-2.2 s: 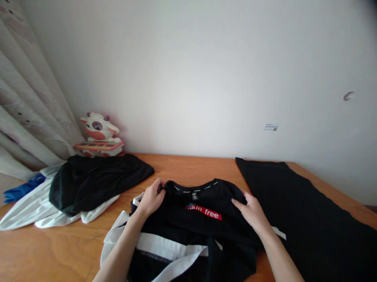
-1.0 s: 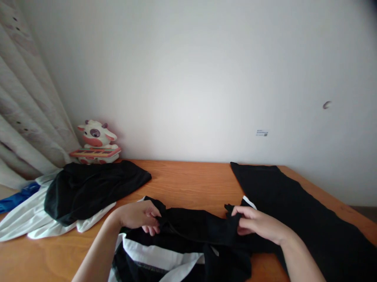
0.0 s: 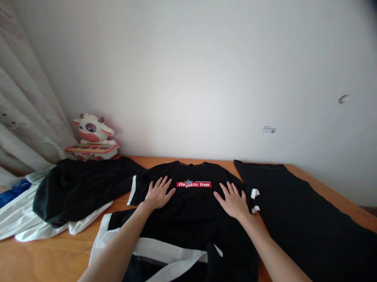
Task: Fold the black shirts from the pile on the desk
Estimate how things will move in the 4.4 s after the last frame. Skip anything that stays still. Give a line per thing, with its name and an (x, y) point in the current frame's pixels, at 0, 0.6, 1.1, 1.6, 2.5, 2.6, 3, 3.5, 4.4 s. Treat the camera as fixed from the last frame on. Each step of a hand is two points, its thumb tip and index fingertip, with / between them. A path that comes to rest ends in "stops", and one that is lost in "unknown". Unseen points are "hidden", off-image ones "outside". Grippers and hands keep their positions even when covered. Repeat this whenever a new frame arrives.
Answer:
left hand: (174, 189)/(172, 180) (176, 185)/(172, 175) (172, 189)/(165, 179) (168, 183)/(162, 177) (178, 254)/(180, 225) (176, 255)/(179, 226) (178, 237)/(185, 228) unknown
right hand: (216, 192)/(221, 184) (215, 185)/(219, 178) (218, 192)/(222, 183) (217, 191)/(222, 182) (220, 199)/(220, 195) (217, 205)/(219, 201) (202, 281)/(196, 225) (219, 257)/(214, 240) (240, 253)/(235, 252)

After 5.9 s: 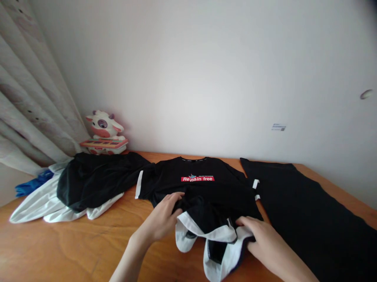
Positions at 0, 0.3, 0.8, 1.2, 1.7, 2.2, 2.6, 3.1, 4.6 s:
black T-shirt with red logo and white trim: (199, 210) (201, 213) (198, 218) (197, 217) (195, 219) (193, 216) (192, 215) (192, 214) (185, 210)
left hand: (176, 210)/(185, 202) (160, 203)/(164, 213) (167, 201)/(166, 200) (149, 200)/(145, 198) (195, 209)/(195, 196) (192, 250)/(197, 223) (185, 256)/(186, 213) (208, 194)/(206, 189) (236, 182)/(236, 179)

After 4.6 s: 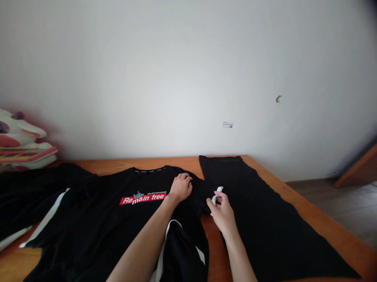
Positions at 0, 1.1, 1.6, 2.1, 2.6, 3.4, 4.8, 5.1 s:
left hand: (190, 183)/(192, 179) (179, 183)/(179, 182) (173, 194)/(171, 183) (165, 203)/(167, 190) (175, 183)/(179, 178) (173, 194)/(175, 194) (184, 183)/(183, 176) (184, 184)/(184, 182)
right hand: (210, 200)/(214, 194) (190, 227)/(182, 205) (202, 218)/(196, 210) (202, 218)/(194, 216) (202, 222)/(192, 213) (188, 222)/(191, 221) (192, 219)/(184, 221) (190, 225)/(186, 221)

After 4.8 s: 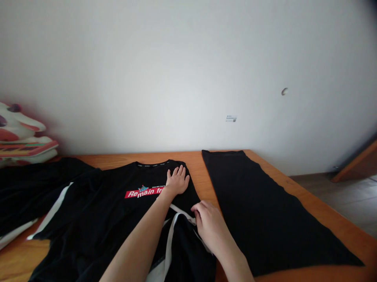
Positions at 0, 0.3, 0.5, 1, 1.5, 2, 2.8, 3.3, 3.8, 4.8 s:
black T-shirt with red logo and white trim: (131, 224) (136, 225) (134, 228) (135, 233) (144, 228) (143, 224) (147, 221) (140, 227) (135, 232) (135, 237)
left hand: (188, 177)/(186, 169) (187, 178)/(188, 175) (191, 185)/(190, 178) (188, 233)/(193, 217) (132, 187)/(133, 178) (134, 189)/(133, 178) (129, 217)/(134, 198) (120, 235)/(123, 242) outside/(136, 252) (106, 277)/(122, 257)
right hand: (198, 211)/(189, 212) (195, 216)/(191, 212) (196, 213)/(192, 212) (197, 208)/(194, 204) (200, 211)/(195, 205) (165, 176)/(168, 168) (162, 175)/(171, 167) (165, 178)/(166, 178) (172, 215)/(174, 220) (195, 240)/(197, 247)

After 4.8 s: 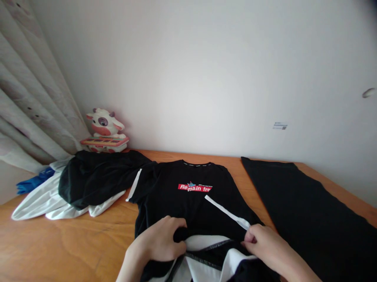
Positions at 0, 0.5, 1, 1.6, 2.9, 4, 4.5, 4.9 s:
black T-shirt with red logo and white trim: (193, 221) (195, 221) (194, 220) (196, 217) (196, 218) (194, 214) (192, 209) (189, 213)
left hand: (182, 242)/(188, 232) (176, 214)/(168, 200) (175, 217)/(165, 200) (150, 169)/(143, 174) (147, 215)/(153, 193) (168, 221)/(175, 203) (170, 216)/(168, 195) (167, 211)/(170, 198)
right hand: (245, 241)/(248, 248) (251, 245)/(249, 242) (173, 187)/(173, 180) (166, 191)/(169, 182) (169, 184)/(181, 170) (172, 177)/(174, 169) (158, 171)/(165, 165) (189, 183)/(189, 178)

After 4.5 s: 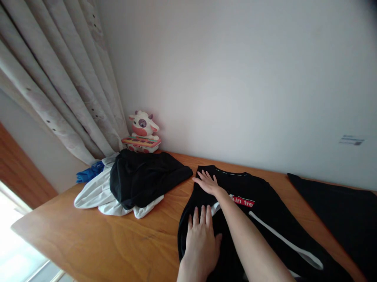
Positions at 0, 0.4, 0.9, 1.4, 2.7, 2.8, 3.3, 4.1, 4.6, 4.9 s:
black T-shirt with red logo and white trim: (239, 230) (237, 235) (242, 240) (247, 242) (246, 240) (247, 240) (249, 243) (245, 241) (245, 240) (256, 249)
left hand: (217, 235)/(210, 207) (214, 228)/(212, 212) (211, 225)/(210, 216) (212, 223)/(208, 218) (249, 201)/(249, 199) (250, 200)/(251, 199) (239, 192)/(235, 187) (231, 208)/(225, 193) (233, 216)/(231, 205) (255, 242)/(240, 234)
right hand: (194, 178)/(198, 172) (234, 197)/(230, 191) (261, 206)/(250, 199) (306, 255)/(294, 248) (323, 258)/(308, 247) (326, 262)/(308, 249) (305, 260)/(290, 238) (298, 256)/(287, 236) (295, 254)/(285, 237) (310, 264)/(297, 247)

